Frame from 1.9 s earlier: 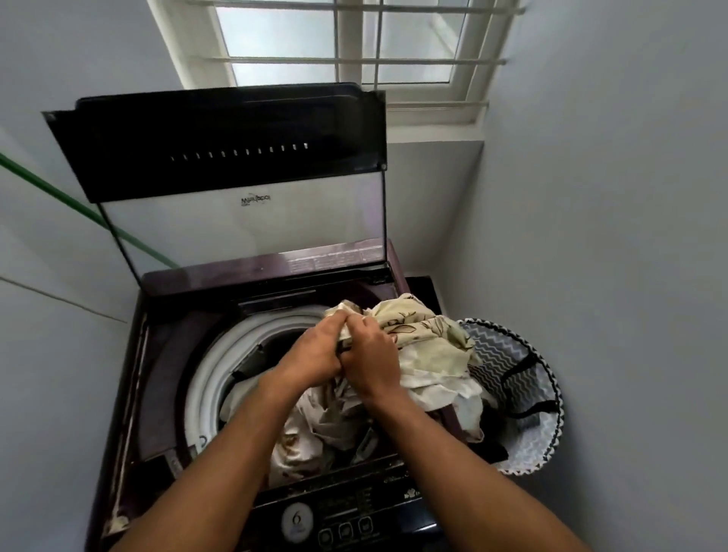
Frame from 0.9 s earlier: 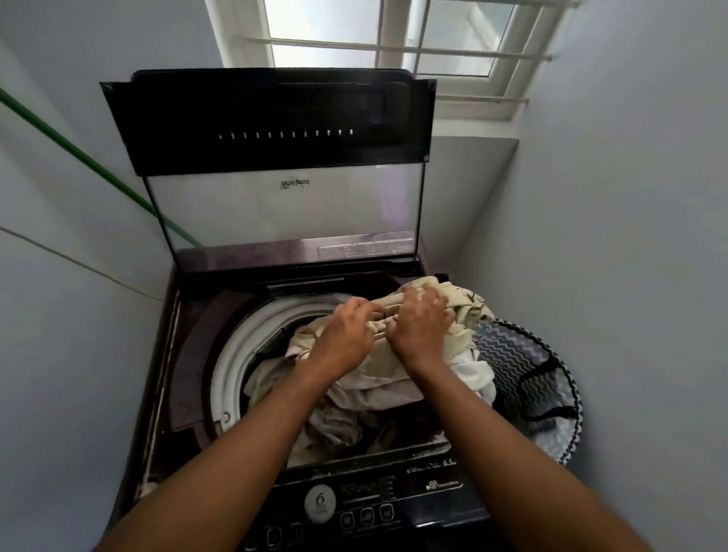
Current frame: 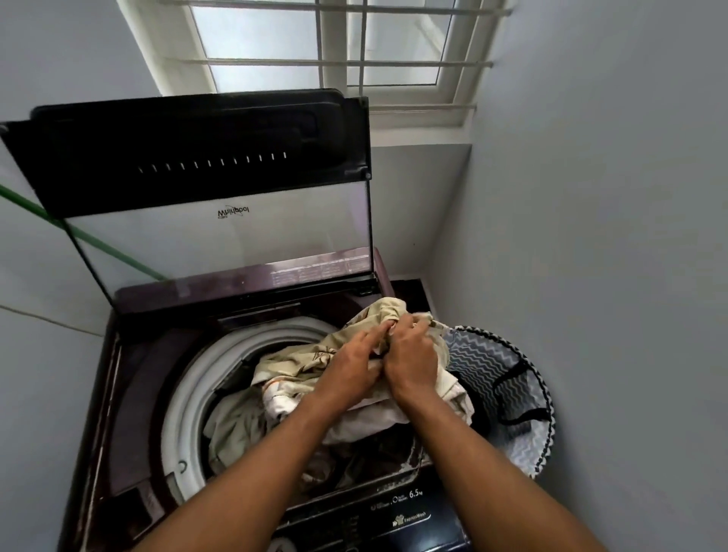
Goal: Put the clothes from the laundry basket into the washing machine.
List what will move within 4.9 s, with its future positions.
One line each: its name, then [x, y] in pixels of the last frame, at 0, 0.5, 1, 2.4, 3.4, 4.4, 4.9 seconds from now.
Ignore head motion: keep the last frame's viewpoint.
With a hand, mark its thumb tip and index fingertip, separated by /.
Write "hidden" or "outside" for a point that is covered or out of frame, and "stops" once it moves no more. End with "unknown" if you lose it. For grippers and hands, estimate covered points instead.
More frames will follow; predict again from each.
cream floral-print cloth: [347, 370] [340, 378] [344, 387] [290, 403] [293, 403] [272, 381] [272, 381]
left hand: [381, 364]/[390, 320] [267, 391]/[264, 352] [278, 419]/[267, 367] [285, 413]/[265, 374] [271, 373]/[271, 365] [460, 360]/[464, 350] [456, 393]/[450, 390]
right hand: [397, 331]/[404, 324] [270, 379]/[271, 370] [270, 406]/[280, 357] [290, 383]/[299, 371] [296, 359]/[304, 362] [490, 356]/[492, 370] [465, 429]/[468, 433]

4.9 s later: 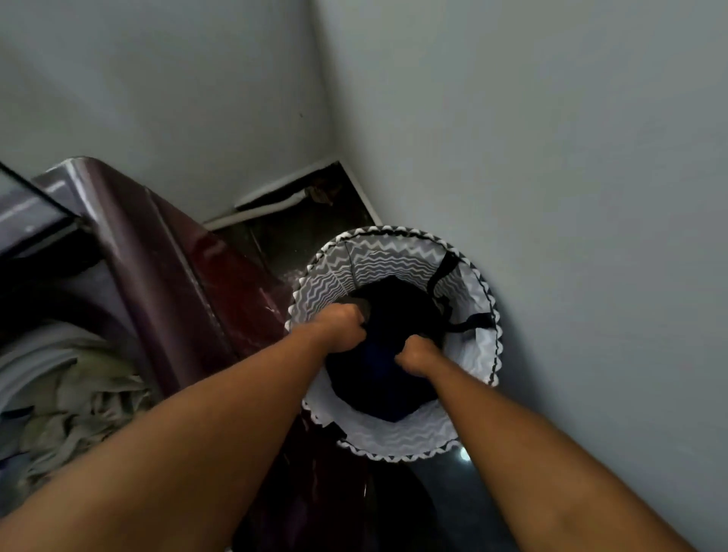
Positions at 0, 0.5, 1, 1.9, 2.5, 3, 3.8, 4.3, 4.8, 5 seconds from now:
navy blue cloth: [384, 353] [387, 343] [356, 356] outside [25, 515] [18, 501] outside outside outside outside
left hand: [364, 331]/[360, 325] [368, 339]/[354, 319] [362, 306]/[369, 283] outside outside [215, 462]/[164, 303] [64, 477]/outside outside outside [11, 506]/outside
right hand: [397, 361]/[405, 361] [392, 339]/[394, 340] [375, 258]/[364, 263] outside outside [126, 387]/[271, 293] outside/[33, 362] outside outside outside

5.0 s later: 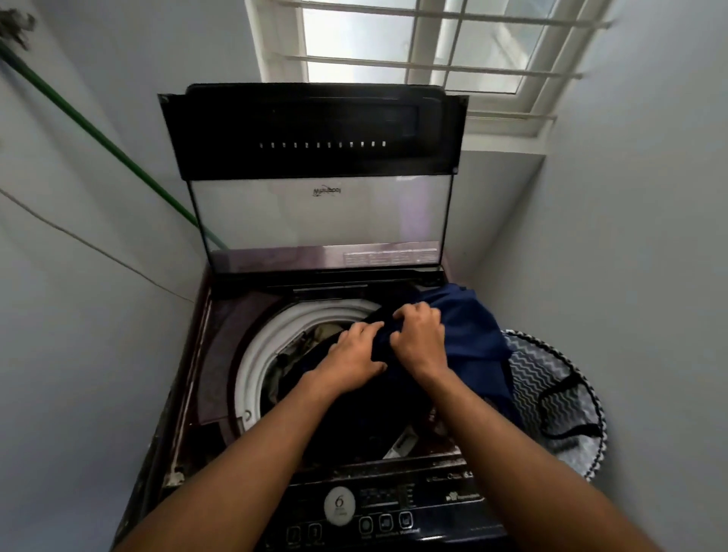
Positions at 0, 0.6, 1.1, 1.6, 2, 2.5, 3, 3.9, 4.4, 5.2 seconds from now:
navy blue cloth: [427, 359] [417, 351] [429, 349] [408, 360] [369, 350] [388, 362] [386, 358] [404, 365] [336, 380] [333, 391]
left hand: [386, 367]/[378, 321] [463, 362]/[474, 302] [458, 359]/[468, 306] [420, 325]/[414, 301] [314, 337]/[306, 318] [327, 366]/[330, 343] [446, 363]/[457, 335] [407, 331]/[408, 295] [328, 384]/[325, 354] [331, 407]/[336, 377]
right hand: [398, 333]/[397, 316] [441, 332]/[475, 324] [440, 335]/[459, 331] [432, 317]/[432, 298] [323, 328]/[319, 313] [334, 366]/[352, 346] [445, 349]/[505, 325] [416, 316]/[420, 304] [325, 378]/[339, 356] [341, 379]/[366, 360]

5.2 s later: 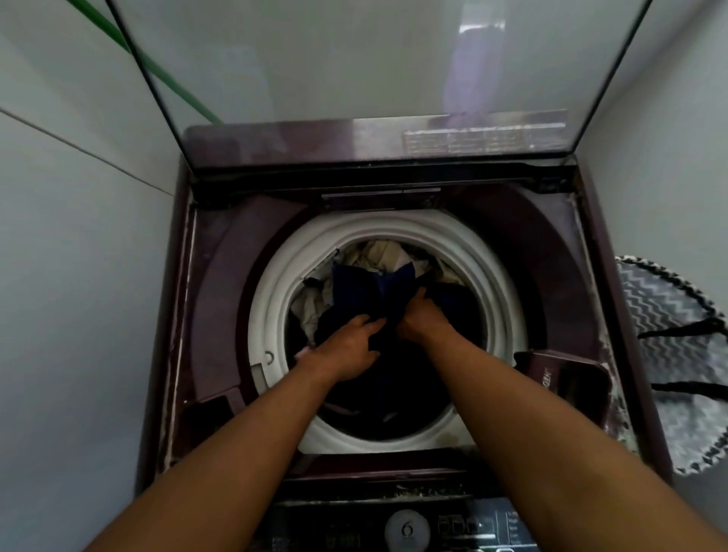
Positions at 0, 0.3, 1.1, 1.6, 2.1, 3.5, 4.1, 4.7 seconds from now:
navy blue cloth: [381, 336] [384, 338] [417, 379] stops
tan brown cloth: [597, 365] [597, 365] [597, 365] [597, 365] [597, 365] [563, 351] [721, 351] outside
left hand: [376, 351]/[382, 312] [370, 351]/[378, 313] [509, 292]/[521, 294] [693, 312]/[699, 297] [615, 333]/[605, 331] [572, 343]/[550, 327] [684, 341]/[679, 306] outside
right hand: [389, 315]/[420, 290] [394, 320]/[411, 295] [517, 296]/[523, 290] [695, 294]/[688, 303] [601, 364]/[600, 371] [546, 339]/[537, 346] outside outside

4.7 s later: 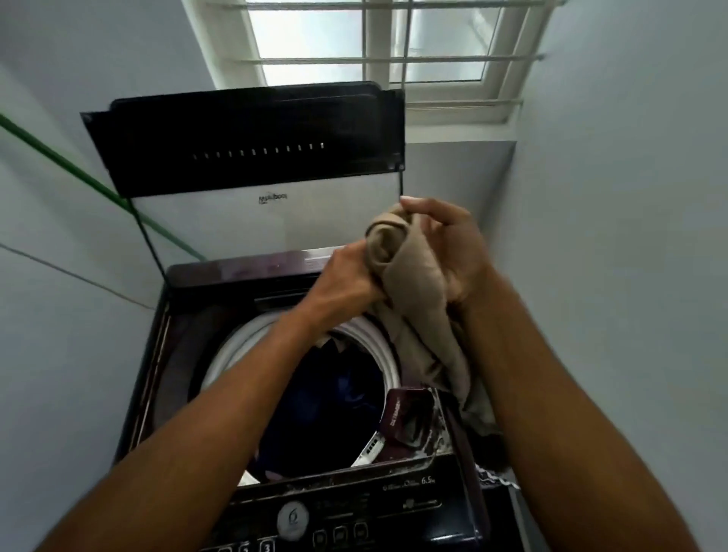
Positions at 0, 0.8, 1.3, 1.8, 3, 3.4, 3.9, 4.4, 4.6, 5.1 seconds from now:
tan brown cloth: [421, 302] [388, 367] [424, 363] [427, 357] [365, 373] [372, 360] [385, 355] [363, 350] [367, 345] [374, 381]
left hand: [398, 286]/[396, 261] [313, 333]/[327, 310] [442, 374]/[438, 339] [410, 352]/[411, 319] [335, 401]/[340, 360] [420, 368]/[420, 316] [424, 371]/[437, 312] [373, 342]/[369, 317] [298, 328]/[293, 297] [268, 411]/[283, 386]
right hand: [401, 206]/[387, 223] [366, 314]/[351, 305] [463, 409]/[469, 400] [406, 328]/[404, 331] [344, 344]/[347, 334] [417, 340]/[460, 312] [413, 340]/[435, 334] [387, 324]/[390, 316] [314, 313]/[318, 303] [281, 412]/[294, 398]

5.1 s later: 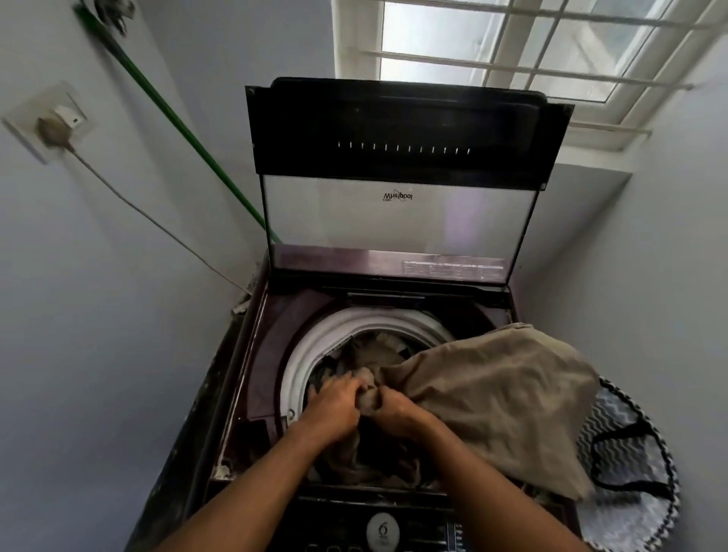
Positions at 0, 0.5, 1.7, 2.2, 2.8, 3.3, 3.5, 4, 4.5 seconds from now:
tan brown cloth: [466, 404] [472, 407] [466, 373] [383, 387] [367, 391] [369, 394] [373, 402] [381, 398] [381, 398]
left hand: [352, 410]/[366, 387] [497, 387]/[508, 355] [454, 378]/[451, 338] [368, 431]/[383, 379] [367, 395]/[370, 356] [369, 406]/[369, 360] [376, 411]/[369, 365] [379, 371]/[381, 356] [493, 345]/[501, 333]
right hand: [367, 414]/[375, 401] [501, 365]/[567, 351] [464, 358]/[473, 339] [368, 422]/[388, 373] [359, 374]/[376, 350] [355, 386]/[375, 357] [396, 359]/[391, 361] [413, 366]/[414, 371] [509, 331]/[506, 336]

